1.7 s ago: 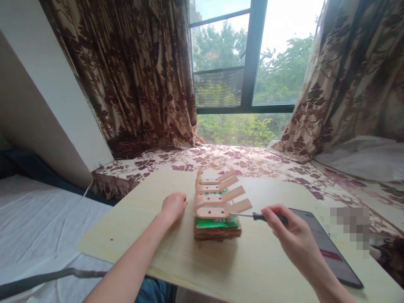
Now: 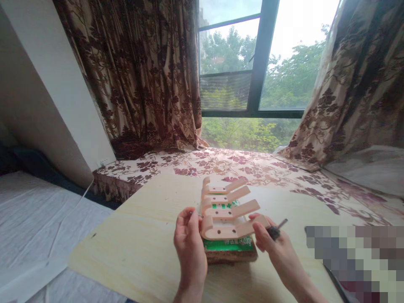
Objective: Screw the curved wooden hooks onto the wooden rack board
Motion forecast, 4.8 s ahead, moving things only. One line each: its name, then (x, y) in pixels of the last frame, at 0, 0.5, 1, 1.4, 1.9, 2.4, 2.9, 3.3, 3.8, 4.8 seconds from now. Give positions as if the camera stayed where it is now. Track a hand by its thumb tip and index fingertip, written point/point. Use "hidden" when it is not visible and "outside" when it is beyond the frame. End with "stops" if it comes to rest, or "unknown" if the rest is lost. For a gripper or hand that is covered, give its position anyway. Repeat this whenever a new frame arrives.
black-handled screwdriver: (275, 231) (273, 242) (264, 246) (271, 264) (253, 223) (235, 219) (227, 211) (228, 209) (225, 210) (224, 206)
left hand: (196, 212)/(192, 211) (207, 212)/(206, 210) (217, 221)/(222, 225) (218, 226)/(224, 230) (215, 226)/(225, 227) (215, 225)/(223, 228) (215, 223)/(225, 221) (211, 227)/(225, 215) (217, 269)/(217, 241) (224, 257)/(220, 229)
right hand: (255, 222)/(251, 223) (254, 231)/(248, 226) (249, 236)/(257, 247) (269, 266)/(257, 234) (255, 216)/(256, 220) (235, 210)/(238, 215) (226, 198)/(230, 205) (227, 195)/(231, 203) (224, 195)/(227, 202) (220, 196)/(223, 198)

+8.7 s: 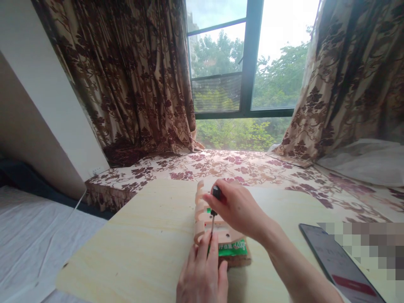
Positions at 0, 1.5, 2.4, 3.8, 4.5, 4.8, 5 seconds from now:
right hand: (206, 198)/(218, 203) (206, 203)/(214, 207) (204, 199)/(216, 207) (203, 201)/(215, 205) (207, 212)/(215, 212) (205, 204)/(218, 206) (206, 209)/(215, 213)

